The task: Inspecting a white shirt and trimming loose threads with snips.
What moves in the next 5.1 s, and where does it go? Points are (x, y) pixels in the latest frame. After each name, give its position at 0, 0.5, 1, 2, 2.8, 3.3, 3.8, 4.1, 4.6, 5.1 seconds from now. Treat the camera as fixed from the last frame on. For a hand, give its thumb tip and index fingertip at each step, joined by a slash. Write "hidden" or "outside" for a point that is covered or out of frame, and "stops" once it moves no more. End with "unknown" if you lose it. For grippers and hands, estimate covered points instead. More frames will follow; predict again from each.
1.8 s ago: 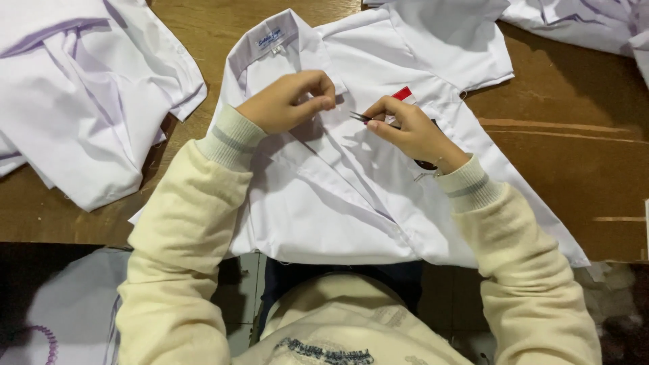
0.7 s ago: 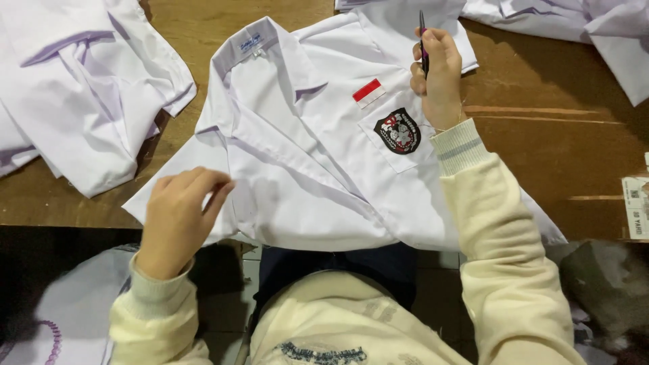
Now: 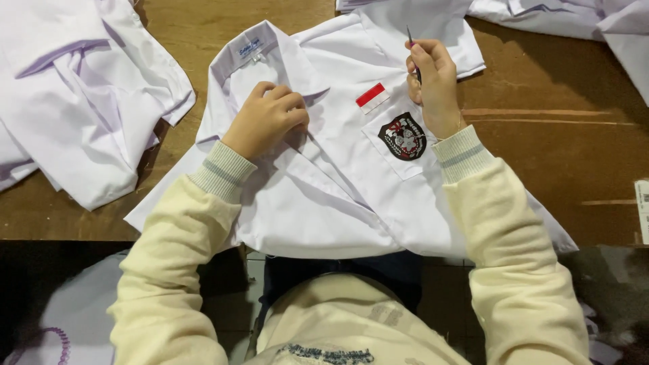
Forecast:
black and purple thread snips: (416, 61) (411, 59) (417, 60) (397, 70) (403, 77) (404, 79) (423, 67) (421, 66) (419, 69) (406, 80)
left hand: (297, 113)/(297, 124) (300, 117)/(300, 116) (260, 95)/(272, 92) (308, 205)/(317, 204) (377, 139)/(371, 131) (377, 124)/(371, 121) (375, 146)/(377, 126) (374, 129)/(370, 128) (372, 119)/(370, 121) (379, 122)/(375, 120)
right hand: (415, 46)/(409, 47) (411, 49)/(405, 50) (417, 47)/(411, 48) (388, 71)/(396, 60) (406, 80)/(406, 72) (410, 84)/(405, 75) (424, 68)/(421, 65) (424, 67)/(420, 66) (423, 72)/(419, 69) (412, 85)/(410, 76)

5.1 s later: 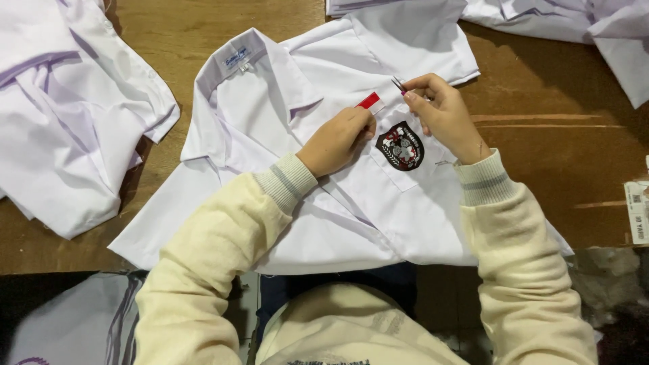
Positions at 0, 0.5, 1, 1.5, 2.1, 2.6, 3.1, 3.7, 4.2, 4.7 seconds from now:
black and purple thread snips: (403, 89) (409, 121) (390, 139) (385, 142) (385, 142) (386, 141) (396, 111) (437, 78) (447, 66) (444, 67)
left hand: (376, 134)/(371, 131) (371, 122)/(371, 121) (368, 121)/(370, 113) (368, 122)/(370, 116) (369, 123)/(369, 117) (368, 125)/(369, 119) (346, 178)/(345, 172) (188, 313)/(168, 305) (226, 304)/(242, 291) (409, 120)/(408, 103)
right hand: (409, 95)/(406, 85) (394, 129)/(392, 111) (383, 150)/(382, 132) (377, 151)/(379, 135) (378, 148)/(379, 134) (379, 147)/(379, 137) (399, 117)/(396, 104) (437, 84)/(440, 78) (449, 71)/(449, 69) (448, 72)/(448, 69)

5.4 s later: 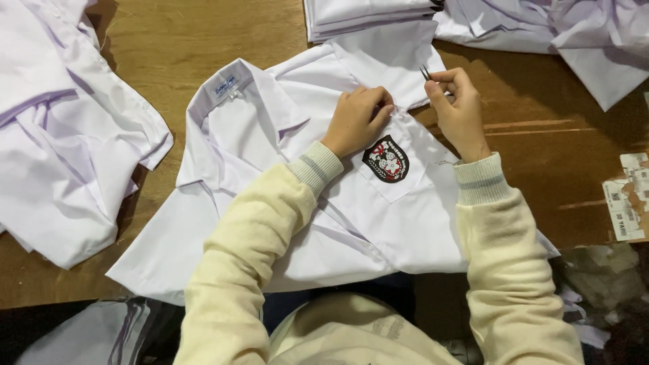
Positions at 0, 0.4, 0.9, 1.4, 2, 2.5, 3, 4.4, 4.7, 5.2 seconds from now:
black and purple thread snips: (429, 78) (443, 93) (432, 110) (412, 124) (402, 124) (402, 125) (401, 124) (437, 95) (436, 97) (448, 99)
left hand: (393, 108)/(390, 108) (397, 110)/(397, 102) (385, 114)/(402, 99) (381, 107)/(400, 93) (382, 106)/(401, 93) (382, 106)/(402, 93) (384, 106)/(402, 94) (403, 111)/(405, 113) (398, 104)/(403, 105) (411, 80)/(417, 84)
right hand: (432, 81)/(435, 78) (432, 94)/(439, 84) (426, 122)/(428, 102) (406, 132)/(407, 117) (395, 131)/(401, 117) (395, 131)/(399, 119) (395, 130)/(400, 119) (424, 101)/(427, 90) (422, 99)/(424, 89) (433, 103)/(437, 88)

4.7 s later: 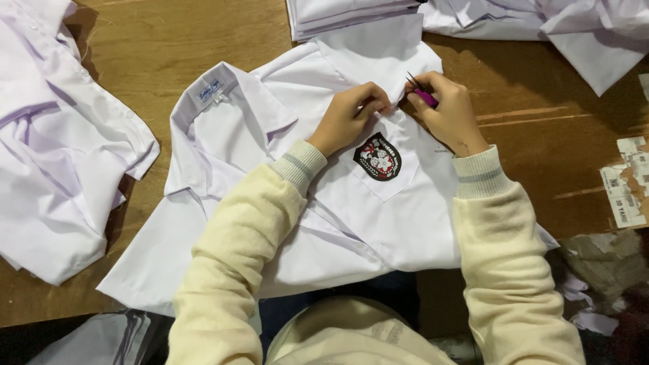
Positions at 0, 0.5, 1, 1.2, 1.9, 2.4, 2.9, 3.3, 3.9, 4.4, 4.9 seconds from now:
black and purple thread snips: (423, 92) (435, 94) (422, 108) (417, 109) (415, 108) (414, 108) (415, 109) (422, 102) (434, 92) (441, 81) (438, 83)
left hand: (384, 102)/(389, 103) (396, 77)/(402, 80) (389, 93)/(400, 87) (388, 90)/(402, 84) (398, 92)/(407, 84) (397, 92)/(406, 86) (396, 92)/(407, 85) (380, 57)/(386, 54) (114, 43)/outside (137, 7)/outside (327, 27)/(310, 32)
right hand: (409, 95)/(410, 85) (419, 100)/(423, 84) (408, 119)/(414, 105) (407, 120)/(408, 105) (403, 118)/(408, 104) (403, 117)/(407, 104) (402, 115)/(408, 109) (410, 110)/(417, 100) (419, 102)/(432, 90) (424, 83)/(438, 73) (420, 88)/(434, 73)

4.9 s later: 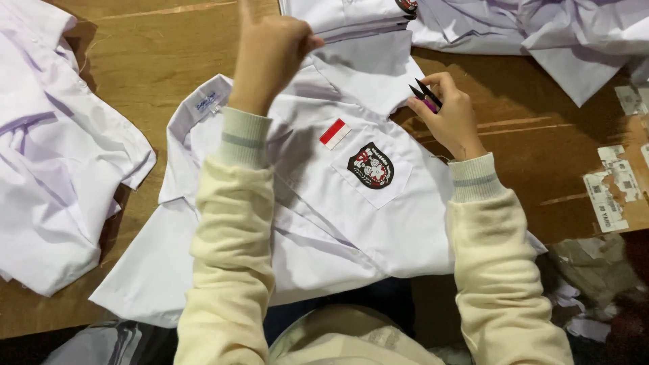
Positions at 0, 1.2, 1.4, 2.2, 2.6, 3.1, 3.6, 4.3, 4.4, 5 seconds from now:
black and purple thread snips: (427, 96) (420, 102) (423, 102) (432, 95) (433, 94) (430, 102) (419, 118) (423, 123) (425, 114) (402, 134)
left hand: (320, 44)/(304, 48) (358, 87)/(358, 94) (343, 74)/(342, 75) (106, 50)/(104, 49) (88, 25)/(101, 44) (124, 15)/(121, 16) (316, 76)/(344, 72) (353, 123)/(370, 123) (356, 130)/(370, 123) (359, 133)/(370, 123)
right hand: (409, 101)/(423, 88) (403, 107)/(416, 93) (405, 107)/(418, 93) (413, 98)/(426, 88) (417, 92)/(427, 86) (406, 113)/(416, 120) (400, 134)/(408, 134) (404, 141)/(414, 137) (402, 140)/(410, 133) (388, 152)/(391, 151)

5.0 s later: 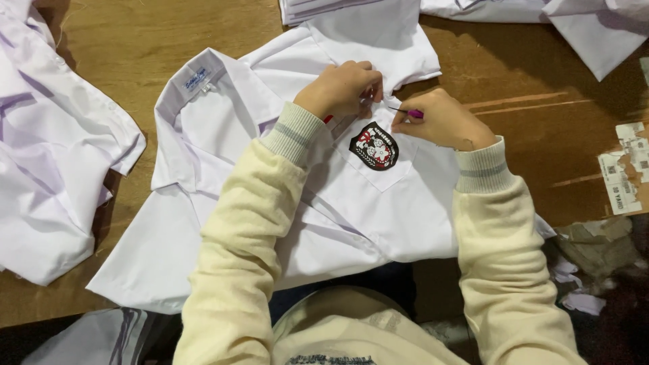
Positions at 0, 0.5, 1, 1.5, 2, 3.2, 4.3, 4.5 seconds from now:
black and purple thread snips: (409, 113) (500, 75) (508, 56) (427, 90) (376, 145) (402, 174) stops
left hand: (362, 112)/(374, 101) (360, 110)/(372, 102) (380, 135)/(378, 122) (313, 167)/(321, 159) (361, 197)/(358, 188) (366, 176)/(360, 169) (369, 185)/(363, 179) (370, 183)/(363, 178)
right hand: (393, 132)/(396, 131) (487, 80)/(489, 88) (469, 71)/(488, 52) (417, 112)/(418, 57) (370, 160)/(361, 121) (392, 190)/(388, 170) stops

